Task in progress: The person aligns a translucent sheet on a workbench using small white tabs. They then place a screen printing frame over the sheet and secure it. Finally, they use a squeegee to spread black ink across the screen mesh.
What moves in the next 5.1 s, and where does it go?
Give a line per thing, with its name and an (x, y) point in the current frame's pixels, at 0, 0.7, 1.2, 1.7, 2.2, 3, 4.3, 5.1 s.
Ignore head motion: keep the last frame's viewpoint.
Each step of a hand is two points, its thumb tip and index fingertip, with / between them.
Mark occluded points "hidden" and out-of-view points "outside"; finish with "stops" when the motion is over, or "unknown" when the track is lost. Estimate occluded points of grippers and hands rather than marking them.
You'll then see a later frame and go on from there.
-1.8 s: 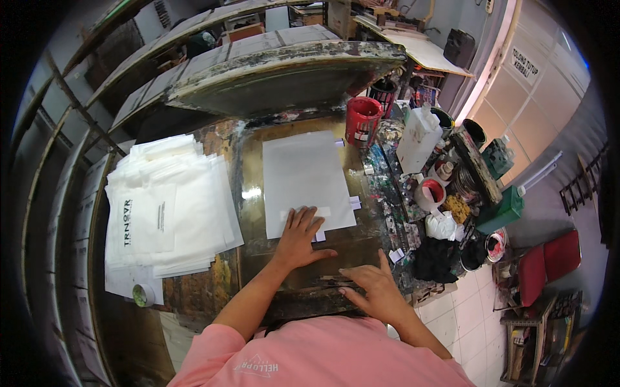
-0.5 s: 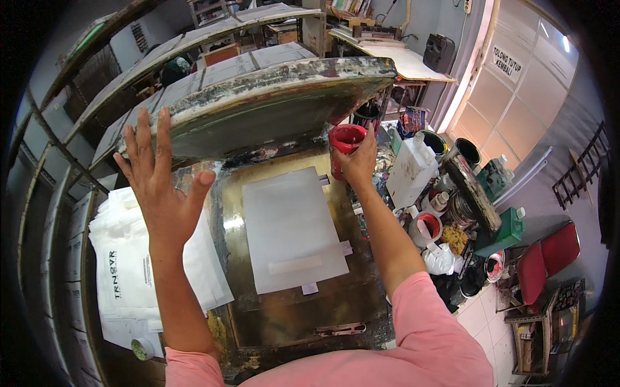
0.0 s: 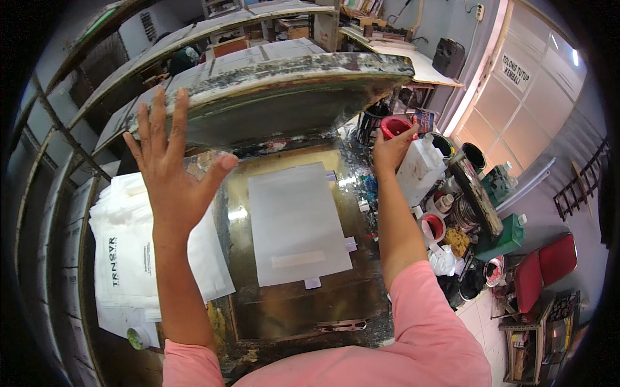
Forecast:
screen printing frame: (276, 104) (274, 134) (282, 151) (283, 164) (296, 206) (292, 214) (300, 213) (301, 212)
small black rag: hidden hidden hidden hidden hidden (478, 272) (320, 221) (320, 221)
white plastic jerry can: (420, 170) (420, 170) (420, 170) (420, 170) (420, 170) (420, 170) (419, 172) (373, 167)
left hand: (243, 158)/(192, 91) (245, 201)/(199, 141) (245, 245)/(194, 208) (310, 296)/(296, 273) (229, 283)/(202, 256) (241, 293)/(215, 276) (260, 301)/(223, 276) (267, 304)/(228, 276)
right hand: (379, 131)/(421, 127) (373, 164)/(401, 147) (295, 165)/(299, 121) (292, 186)/(303, 140) (307, 278)/(314, 248) (471, 280)/(477, 276) (424, 166)/(456, 162) (350, 149)/(367, 135)

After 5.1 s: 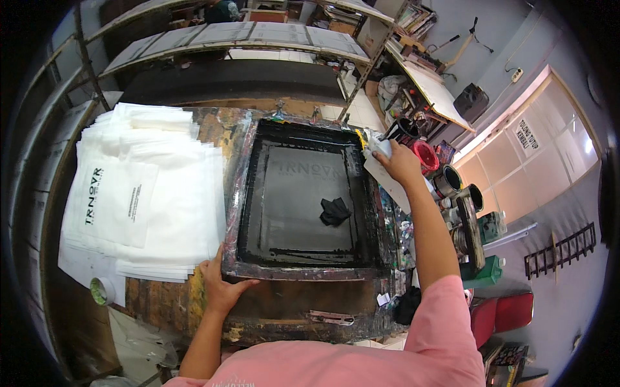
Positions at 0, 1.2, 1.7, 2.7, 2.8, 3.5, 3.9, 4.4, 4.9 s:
white plastic jerry can: (389, 176) (348, 139) (390, 171) (400, 236) (399, 235) (413, 252) (445, 230) (426, 190) (426, 191)
left hand: (257, 283)/(222, 246) (262, 287)/(225, 246) (258, 282)/(222, 245) (252, 275)/(218, 239) (252, 275)/(218, 240) (251, 274)/(221, 238) (247, 273)/(216, 239) (248, 275)/(216, 240) (250, 280)/(214, 244)
right hand: (374, 153)/(391, 146) (315, 136)/(330, 122) (372, 150)/(390, 143) (367, 231)/(380, 204) (366, 231)/(379, 205) (383, 245)/(401, 215) (449, 215)/(466, 205) (426, 184)/(449, 191) (340, 224)/(336, 214)

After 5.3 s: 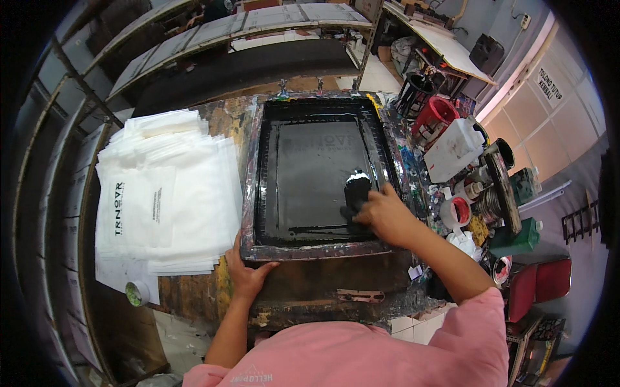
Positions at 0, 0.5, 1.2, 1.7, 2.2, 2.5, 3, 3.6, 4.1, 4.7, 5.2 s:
small black rag: (355, 211) (355, 141) (356, 130) (374, 180) (379, 186) (375, 171) (346, 223) (335, 221) (324, 167) (318, 168) (314, 144)
right hand: (370, 218)/(361, 215) (368, 147)/(357, 145) (371, 136)/(364, 135) (386, 181)/(378, 181) (387, 193)/(378, 190) (386, 173)/(378, 173) (368, 219)/(354, 220) (350, 213)/(337, 215) (340, 169)/(331, 170) (332, 169)/(323, 170) (324, 152)/(319, 151)

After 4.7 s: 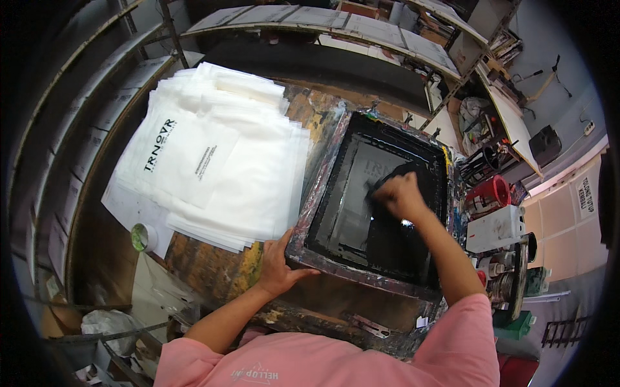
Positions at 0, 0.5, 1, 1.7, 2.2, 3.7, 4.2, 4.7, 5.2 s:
small black rag: (375, 194) (379, 170) (376, 161) (346, 171) (364, 145) (339, 183) (358, 143) (421, 244) (418, 261)
right hand: (387, 201)/(379, 198) (385, 182)/(381, 179) (378, 170)/(373, 167) (353, 177)/(346, 175) (368, 151)/(364, 151) (349, 189)/(341, 188) (363, 154)/(355, 152) (417, 247)/(413, 243) (414, 266)/(412, 262)

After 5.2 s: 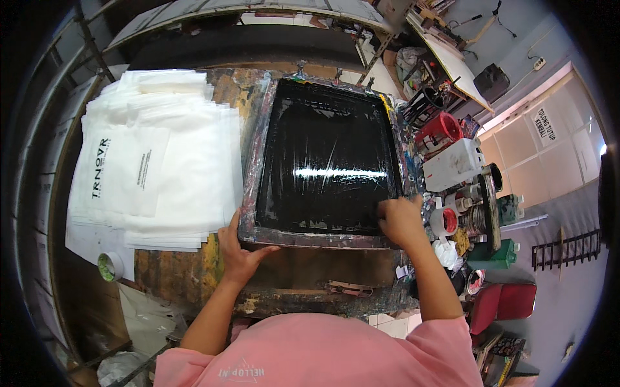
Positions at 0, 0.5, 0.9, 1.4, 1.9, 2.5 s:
small black rag: (380, 212) (340, 215) (374, 137) (311, 115) (277, 110) (310, 125)
right hand: (377, 217)/(374, 213) (346, 222)/(341, 221) (375, 142)/(372, 139) (319, 116)/(318, 116) (286, 112)/(284, 114) (319, 129)/(317, 127)

